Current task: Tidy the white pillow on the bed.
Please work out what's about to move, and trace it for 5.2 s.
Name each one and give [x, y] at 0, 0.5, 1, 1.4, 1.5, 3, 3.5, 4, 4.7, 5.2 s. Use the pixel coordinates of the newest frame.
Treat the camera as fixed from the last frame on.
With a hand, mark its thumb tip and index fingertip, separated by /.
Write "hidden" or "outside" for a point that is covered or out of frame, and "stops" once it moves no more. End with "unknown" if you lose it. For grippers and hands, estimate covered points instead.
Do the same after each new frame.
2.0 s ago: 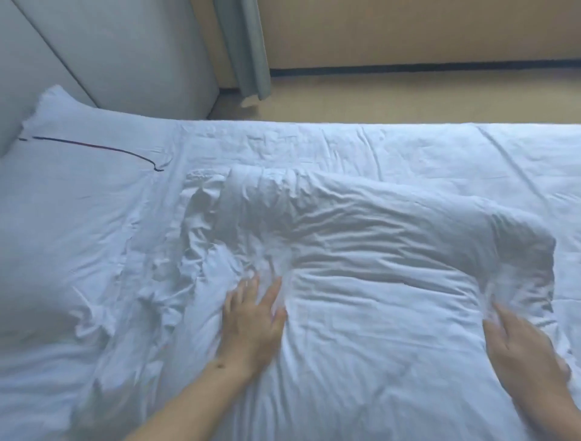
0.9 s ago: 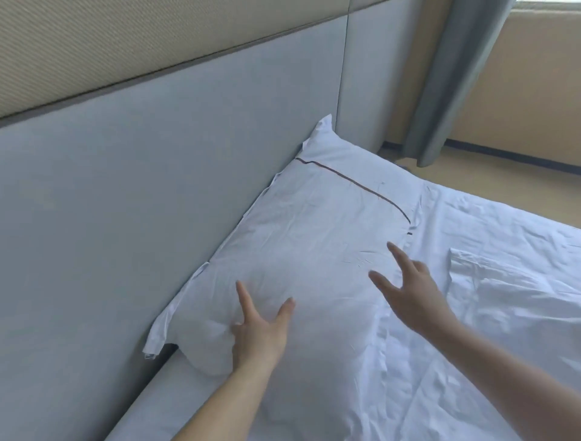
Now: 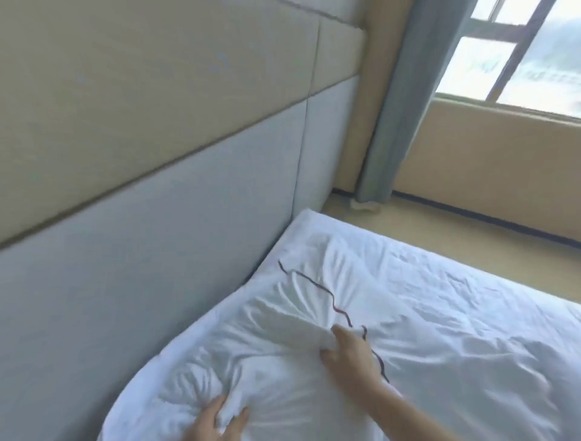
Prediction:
white pillow with brown stripe: [397, 338] hidden hidden hidden hidden hidden outside stops
folded white duvet: [504, 391] [504, 391] [504, 391] [504, 391] [504, 391] [504, 391] [504, 391] [504, 391] [504, 391] outside

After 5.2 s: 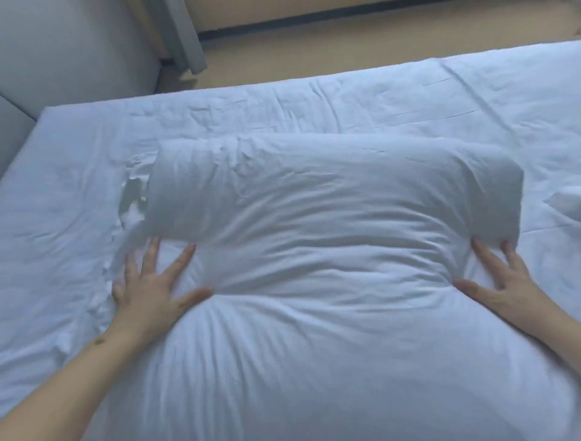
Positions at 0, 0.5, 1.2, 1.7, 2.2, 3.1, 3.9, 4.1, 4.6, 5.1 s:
folded white duvet: [327, 291] [310, 284] hidden hidden hidden hidden outside outside outside outside
left hand: [210, 288]/[191, 245] [182, 298]/[173, 258] unknown
right hand: [454, 280]/[472, 237] [433, 284]/[456, 245] unknown

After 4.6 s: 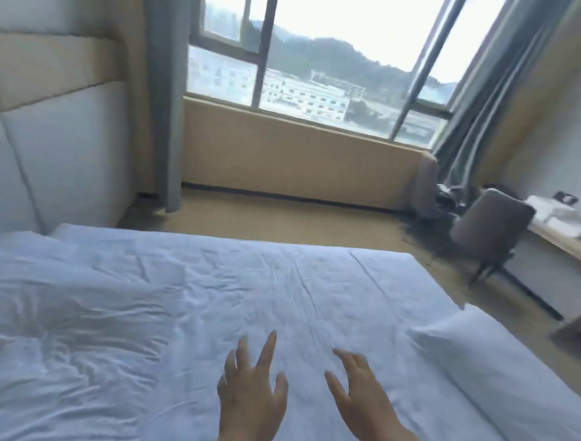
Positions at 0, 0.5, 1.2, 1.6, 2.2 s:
white pillow with brown stripe: [508, 382] [508, 382] [542, 428] [577, 428] [287, 433]
left hand: [287, 366]/[276, 324] [527, 408]/[528, 377] [510, 382]/[516, 374] [539, 396]/[538, 401] [262, 440]/outside
right hand: [324, 368]/[331, 345] outside [569, 439]/[576, 436] outside [337, 371]/[349, 377]

